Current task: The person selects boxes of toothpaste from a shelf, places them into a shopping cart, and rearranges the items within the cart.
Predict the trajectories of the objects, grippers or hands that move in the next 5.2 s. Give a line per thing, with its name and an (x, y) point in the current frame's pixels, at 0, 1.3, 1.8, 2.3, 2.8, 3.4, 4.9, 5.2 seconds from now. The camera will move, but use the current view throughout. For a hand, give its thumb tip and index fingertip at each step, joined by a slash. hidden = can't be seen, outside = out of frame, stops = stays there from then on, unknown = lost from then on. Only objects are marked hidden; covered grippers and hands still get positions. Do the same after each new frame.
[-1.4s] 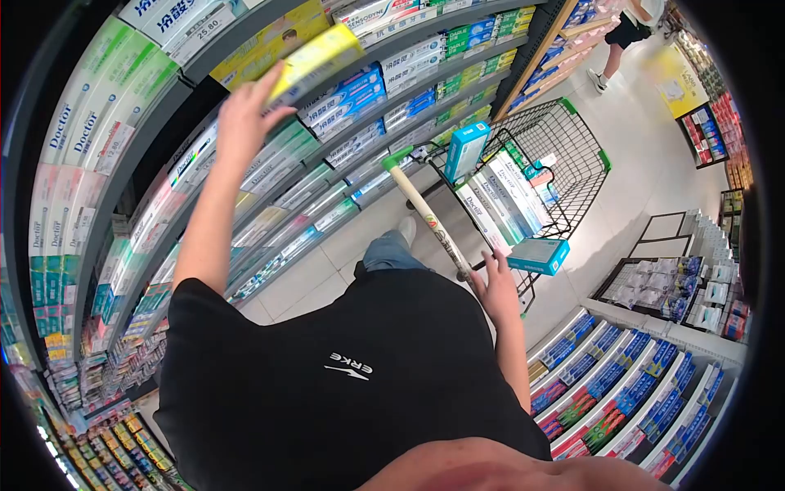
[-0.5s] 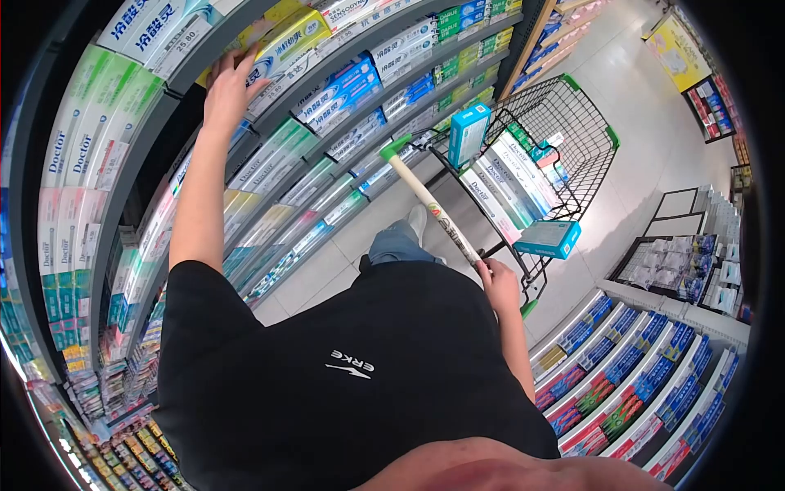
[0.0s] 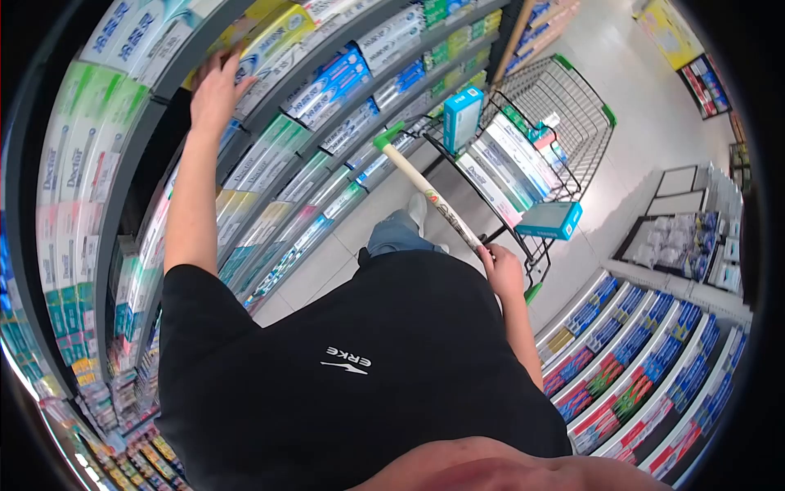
black wire shopping cart with green trim: (521, 162) (521, 164) (521, 164) (513, 161) (503, 161) (490, 176) (459, 217) (450, 218)
yellow toothpaste box: (272, 44) (248, 70) stops
blue and white Doctor toothpaste box: (522, 153) (509, 182) (487, 209) (373, 159) (173, 171) (182, 156) (194, 133) (200, 130)
left hand: (251, 77)/(241, 44) (461, 193)/(466, 135) (450, 195)/(465, 170) (356, 192)/(344, 153) (173, 212)/(145, 190) (173, 183)/(158, 157) (211, 105)/(198, 91) (214, 102)/(201, 88)
right hand: (479, 247)/(488, 255) (521, 201)/(540, 199) (499, 235)/(527, 221) (485, 232)/(492, 237) (488, 233)/(491, 238) (465, 237)/(473, 243) (415, 296)/(428, 298) (406, 294)/(419, 299)

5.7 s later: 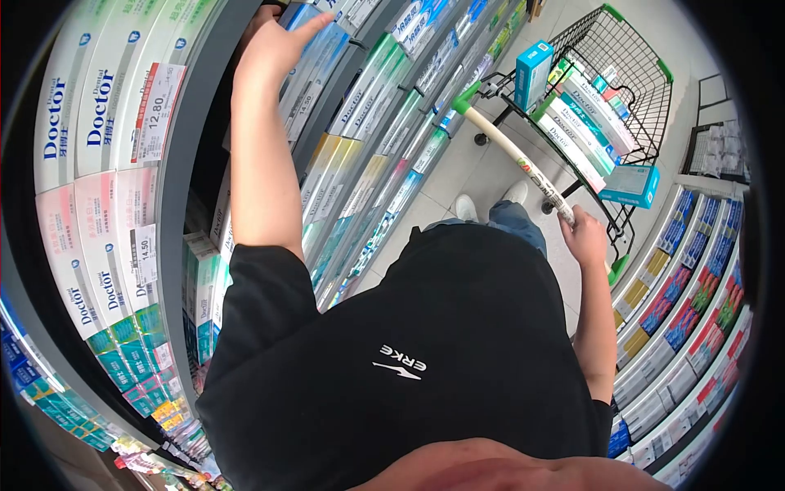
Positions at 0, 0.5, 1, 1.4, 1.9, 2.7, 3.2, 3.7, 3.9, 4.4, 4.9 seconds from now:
black wire shopping cart with green trim: (583, 125) (576, 118) (577, 117) (578, 118) (579, 118) (588, 119) (591, 123) (591, 141) (591, 153) (582, 171) (572, 178)
blue and white Doctor toothpaste box: (292, 52) (278, 82) (279, 72) (278, 71) (277, 70) (276, 70) (292, 83) (278, 83) stops
pink and white Doctor toothpaste box: (597, 112) (597, 112) (597, 112) (597, 112) (597, 112) (597, 112) (597, 112) (597, 112) (597, 112) (585, 161) (571, 184)
left hand: (327, 20)/(275, 10) (299, 88)/(262, 58) (294, 84)/(267, 72) (296, 81)/(266, 74) (300, 78)/(266, 73) outside (322, 1)/(302, 1) (415, 16)/outside (530, 152)/(521, 122) (527, 204)/(519, 186) (515, 224)/(508, 198)
right hand: (561, 216)/(575, 222) (558, 215)/(572, 222) (558, 214)/(572, 221) (559, 217)/(572, 222) (559, 217)/(571, 221) (558, 217)/(572, 221) (556, 220)/(568, 221) (547, 232)/(566, 239) (562, 235)/(565, 238) (600, 202)/(608, 184) (579, 223)/(596, 214)

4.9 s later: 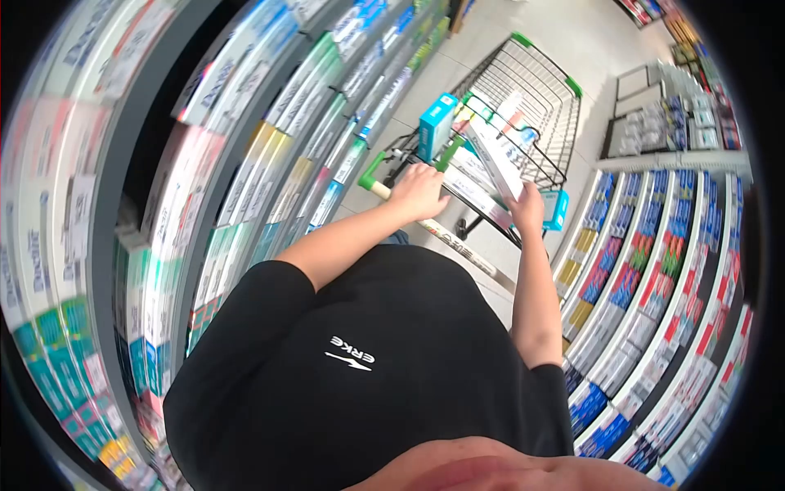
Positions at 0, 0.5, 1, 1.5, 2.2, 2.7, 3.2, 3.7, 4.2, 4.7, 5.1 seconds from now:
black wire shopping cart with green trim: (497, 150) (488, 187) (489, 208) (488, 213) (495, 219) (495, 228) (499, 250) (486, 261) (471, 281) (457, 286) (401, 363)
pink and white Doctor toothpaste box: (495, 160) (474, 232) (438, 232) (179, 237) (169, 186) (180, 178) (161, 199) stops
green and white Doctor toothpaste box: (499, 121) (499, 121) (499, 121) (499, 121) (499, 121) (499, 121) (499, 121) (499, 121) (457, 248) (468, 265) (419, 318)
left hand: (447, 199)/(437, 177) (449, 215)/(471, 194) (420, 230)/(405, 196) (193, 263)/(143, 257) (184, 207)/(142, 201) (211, 105)/(179, 98) (380, 200)/(361, 161) (419, 262)/(412, 240) (414, 292)/(403, 279) (406, 308)/(395, 291) (372, 366)/(361, 339)
right hand: (507, 197)/(522, 187) (483, 256)/(500, 243) (483, 253)/(490, 247) (481, 253)/(485, 261) (481, 258)/(484, 266) (456, 275)/(470, 284) (451, 287)/(464, 292) (449, 305)/(455, 309) (476, 283)/(488, 272) (474, 300)/(494, 281) (385, 388)/(407, 369)

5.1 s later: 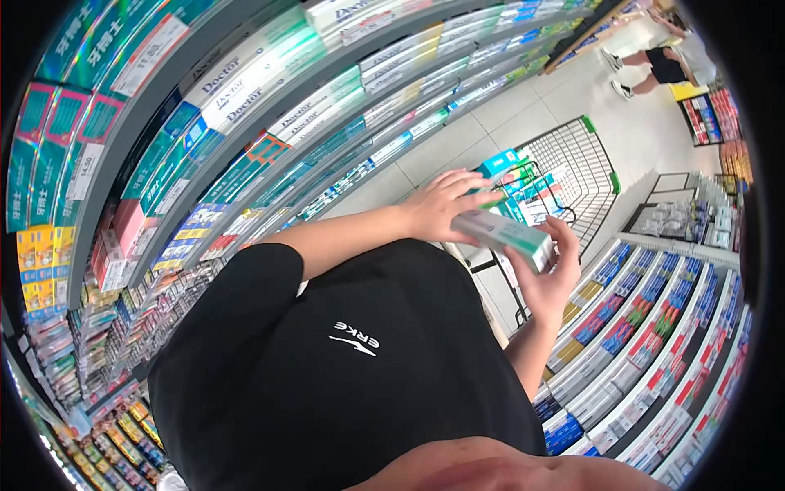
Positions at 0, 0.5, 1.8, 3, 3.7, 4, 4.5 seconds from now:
black wire shopping cart with green trim: (546, 209) (518, 208) (524, 217) stops
green and white Doctor toothpaste box: (503, 234) (266, 74) (253, 61) (240, 67) stops
left hand: (478, 239)/(499, 189) (248, 126)/(231, 86) (294, 42)/(264, 3) (287, 2)/outside outside (298, 19)/outside (294, 11)/outside
right hand: (507, 250)/(549, 217) (445, 241)/(459, 217) (446, 259)/(454, 247) stops

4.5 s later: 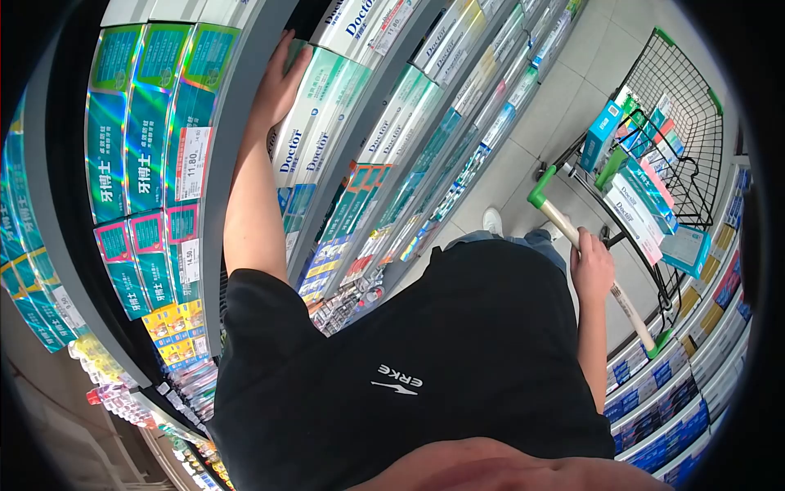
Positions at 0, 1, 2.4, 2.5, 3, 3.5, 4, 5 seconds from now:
left hand: (306, 51)/(292, 29) (337, 50)/(302, 36) (316, 59)/(287, 44) (316, 60)/(288, 45) (310, 62)/(285, 39) (310, 65)/(287, 40) (301, 62)/(284, 42) (304, 70)/(272, 56)

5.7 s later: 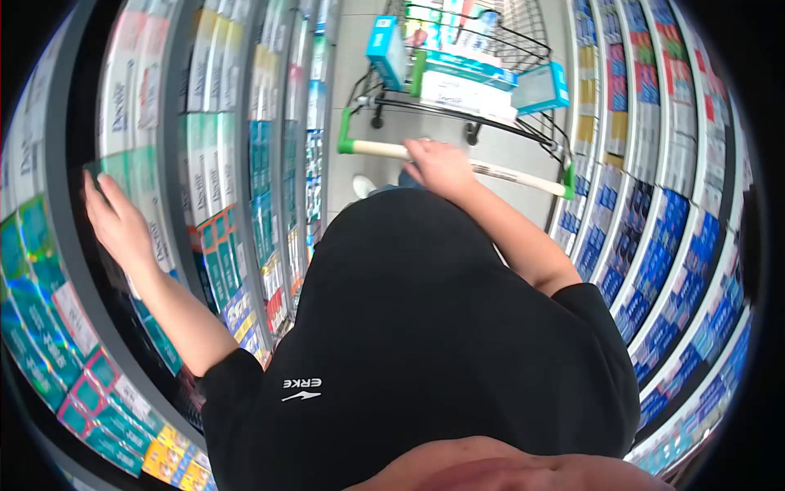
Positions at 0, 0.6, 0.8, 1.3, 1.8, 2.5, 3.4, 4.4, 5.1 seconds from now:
black wire shopping cart with green trim: (466, 68) (456, 77) (442, 79) (318, 162) (393, 127) (395, 130) (418, 154) (435, 203) (432, 234)
teal and blue toothpaste box: (470, 68) (464, 84) (445, 85) (341, 232) (199, 321) (158, 324) (162, 324) stops
left hand: (106, 176)/(89, 170) (404, 134)/(394, 118) (403, 146)/(390, 116) (338, 250)/(314, 202) (207, 352)/(184, 347) (177, 348)/(153, 346) (149, 339)/(131, 330) (149, 373)/(144, 344) (394, 288)/(376, 271)
right hand: (407, 166)/(411, 148) (506, 98)/(499, 76) (486, 103)/(492, 64) (356, 261)/(390, 161) (401, 214)/(402, 193) (393, 211)/(409, 216) (380, 246)/(400, 227) (384, 290)/(396, 275) (443, 276)/(454, 262)

